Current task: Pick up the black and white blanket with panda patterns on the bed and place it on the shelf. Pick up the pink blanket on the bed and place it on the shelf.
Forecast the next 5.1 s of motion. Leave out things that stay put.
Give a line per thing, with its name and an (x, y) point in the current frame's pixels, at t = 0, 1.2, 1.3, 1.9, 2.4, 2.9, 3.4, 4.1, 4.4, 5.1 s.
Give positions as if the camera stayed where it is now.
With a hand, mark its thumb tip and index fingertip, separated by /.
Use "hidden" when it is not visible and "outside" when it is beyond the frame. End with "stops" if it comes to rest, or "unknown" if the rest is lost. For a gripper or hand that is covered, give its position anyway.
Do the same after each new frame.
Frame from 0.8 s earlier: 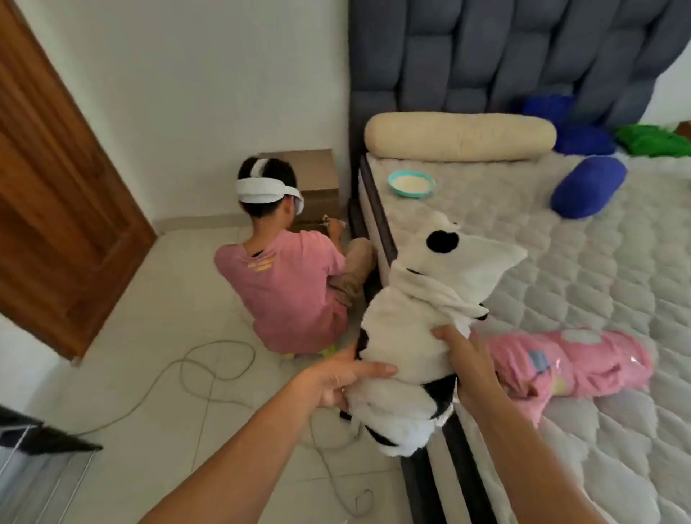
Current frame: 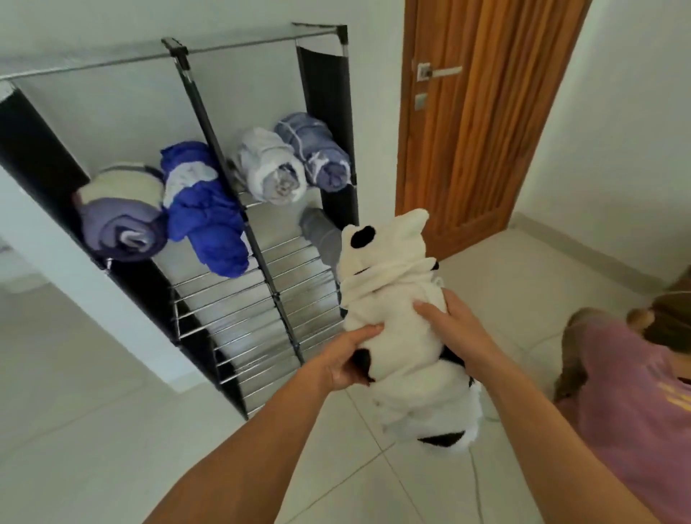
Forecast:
black and white panda blanket: (399, 330) (304, 274) (303, 272) (294, 253) hidden hidden hidden hidden hidden (297, 262)
rolled pink blanket: hidden hidden hidden hidden hidden hidden outside outside outside (606, 465)
left hand: (386, 330)/(387, 328) (288, 250)/(284, 256) (288, 250)/(280, 257) (336, 265)/(329, 261) (589, 438)/(569, 438) outside unknown
right hand: (414, 298)/(420, 287) (310, 276)/(311, 280) (309, 274)/(311, 277) (377, 306)/(384, 302) outside unknown

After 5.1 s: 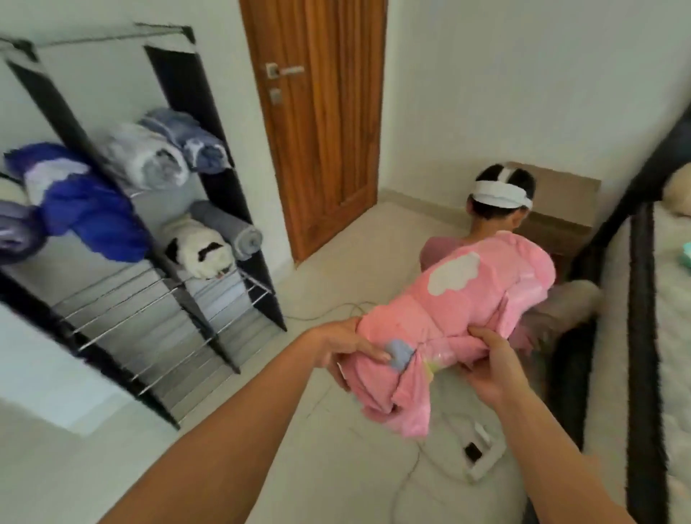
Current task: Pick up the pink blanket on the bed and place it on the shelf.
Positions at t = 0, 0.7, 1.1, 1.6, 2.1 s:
rolled pink blanket: (448, 319) (210, 356) (170, 341) (155, 311) (160, 307)
left hand: (393, 363)/(382, 335) (180, 365)/(177, 373) (138, 335)/(137, 337) (129, 303)/(126, 311) (129, 293)/(123, 297)
right hand: (464, 333)/(463, 326) (179, 313)/(188, 314) (137, 314)/(148, 330) (145, 299)/(153, 306) (150, 285)/(151, 293)

